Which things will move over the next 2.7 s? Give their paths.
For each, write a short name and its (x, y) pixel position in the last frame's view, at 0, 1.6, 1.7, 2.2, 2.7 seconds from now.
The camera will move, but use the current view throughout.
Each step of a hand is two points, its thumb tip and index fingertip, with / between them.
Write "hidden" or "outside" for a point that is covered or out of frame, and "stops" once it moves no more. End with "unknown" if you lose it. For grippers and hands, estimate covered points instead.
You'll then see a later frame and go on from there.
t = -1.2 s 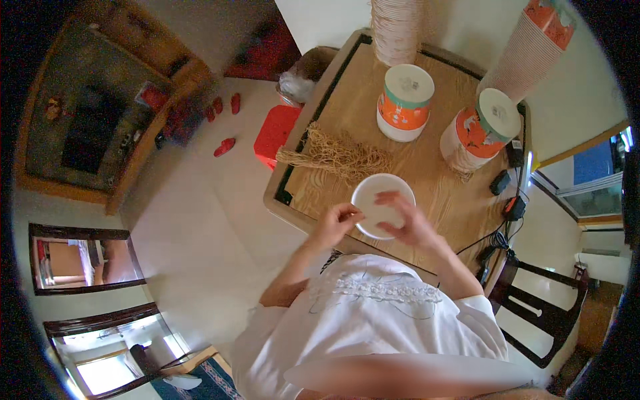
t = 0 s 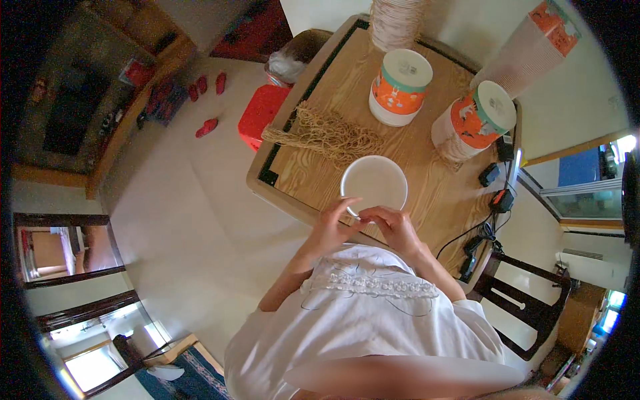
short piece of tan twine: (359, 219) (367, 209) (367, 209) (371, 210) (363, 209)
right hand: (374, 217)/(366, 214) (377, 212)/(376, 208) stops

